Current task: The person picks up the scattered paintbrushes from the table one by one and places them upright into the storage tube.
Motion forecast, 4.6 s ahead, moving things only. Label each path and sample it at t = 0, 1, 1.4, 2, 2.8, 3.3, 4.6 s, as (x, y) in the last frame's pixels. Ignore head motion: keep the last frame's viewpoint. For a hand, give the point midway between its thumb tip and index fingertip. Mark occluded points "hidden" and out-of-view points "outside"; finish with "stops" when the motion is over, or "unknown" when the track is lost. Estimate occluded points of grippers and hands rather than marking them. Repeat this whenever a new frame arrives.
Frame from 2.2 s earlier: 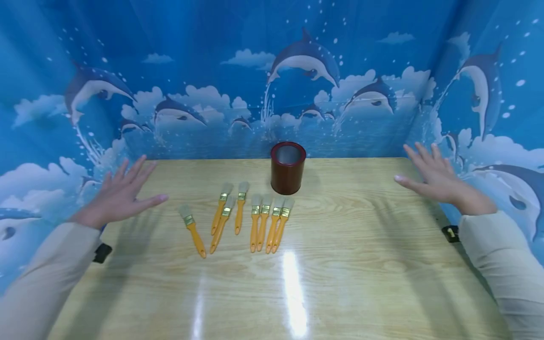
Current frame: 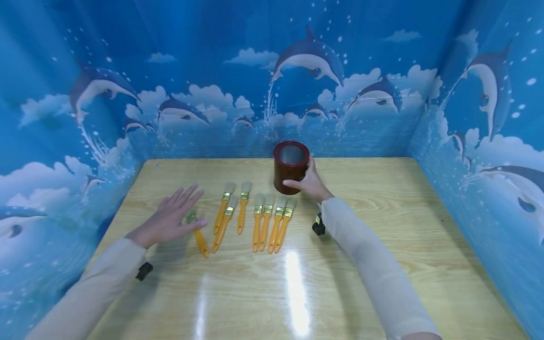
dark red-brown storage tube: (291, 168) (300, 169) (305, 170) (306, 172) (324, 186) (329, 192) hidden
right hand: (297, 163) (303, 163) (312, 169) (309, 167) (326, 182) (331, 188) unknown

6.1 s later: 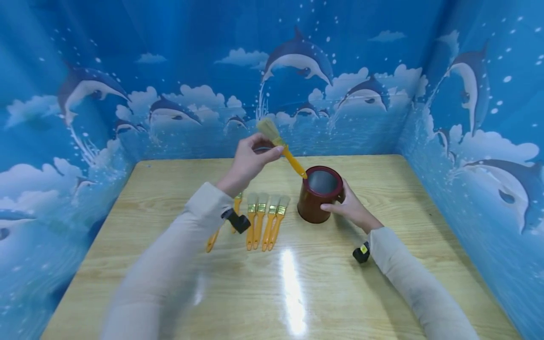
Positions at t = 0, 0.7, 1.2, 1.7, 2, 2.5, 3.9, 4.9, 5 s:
yellow-handled paintbrush: (284, 150) (321, 176) (323, 185) stops
yellow-handled paintbrush: (216, 208) (216, 208) (216, 208) (216, 208) (216, 208) (216, 208) (217, 206) (206, 203) (206, 201)
left hand: (279, 146) (320, 170) (322, 182) (305, 179) (273, 176) (231, 184) (218, 196) (207, 191) (206, 188)

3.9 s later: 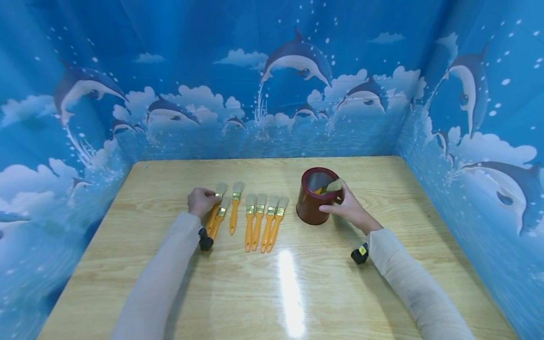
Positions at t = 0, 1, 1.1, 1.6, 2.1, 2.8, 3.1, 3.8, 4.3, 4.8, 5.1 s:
yellow-handled paintbrush: (215, 208) (204, 205) (204, 203) (224, 187) (263, 168) (309, 163) (318, 174) (323, 188) stops
left hand: (216, 197) (205, 192) (205, 189) (222, 174) (258, 159) (304, 155) (315, 166) (315, 175) (270, 172) (228, 186) (216, 199)

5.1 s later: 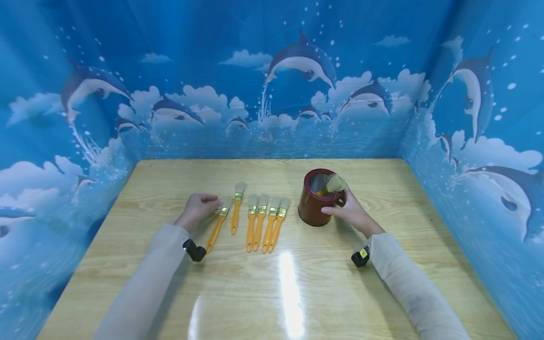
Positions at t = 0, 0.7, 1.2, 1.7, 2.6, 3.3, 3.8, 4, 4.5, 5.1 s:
yellow-handled paintbrush: (218, 225) (219, 225) (219, 223) (218, 221) (246, 178) (296, 156) (317, 165) (321, 171) (326, 181) (316, 186)
left hand: (218, 199) (222, 212) (222, 214) (220, 211) (243, 170) (293, 150) (314, 160) (318, 163) (323, 174) (296, 175)

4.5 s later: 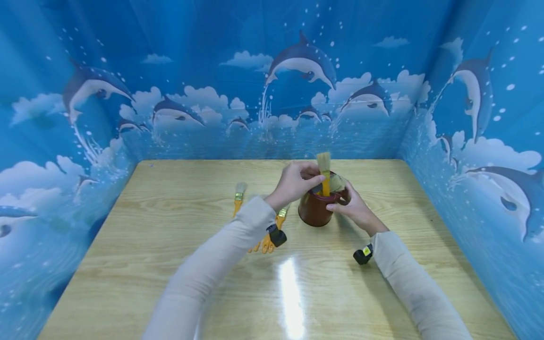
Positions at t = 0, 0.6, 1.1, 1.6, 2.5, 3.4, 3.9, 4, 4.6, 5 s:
yellow-handled paintbrush: (326, 181) (316, 186) stops
yellow-handled paintbrush: (238, 207) (238, 207) (238, 207) (238, 207) (236, 208) (230, 206) (229, 184) (233, 178) (267, 160) (292, 159)
left hand: (323, 175) (296, 175) (255, 179) (233, 189) (238, 196) (232, 196) (226, 172) (231, 167) (263, 152) (287, 152)

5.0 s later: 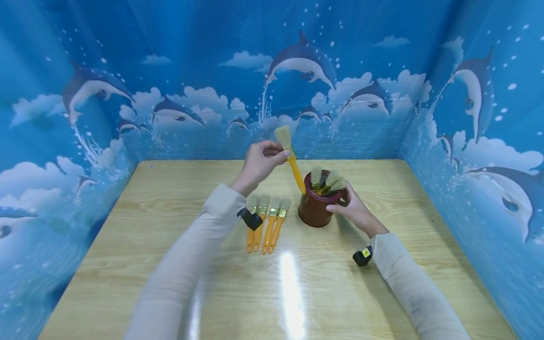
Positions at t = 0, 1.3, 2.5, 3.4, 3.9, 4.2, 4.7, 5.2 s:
yellow-handled paintbrush: (292, 160) (328, 182) (327, 190) stops
yellow-handled paintbrush: (251, 231) (251, 231) (251, 231) (252, 223) (251, 224) (250, 224) (240, 216) (244, 190)
left hand: (287, 152) (326, 175) (253, 186) (251, 210) (253, 212) (253, 213) (241, 205) (243, 180)

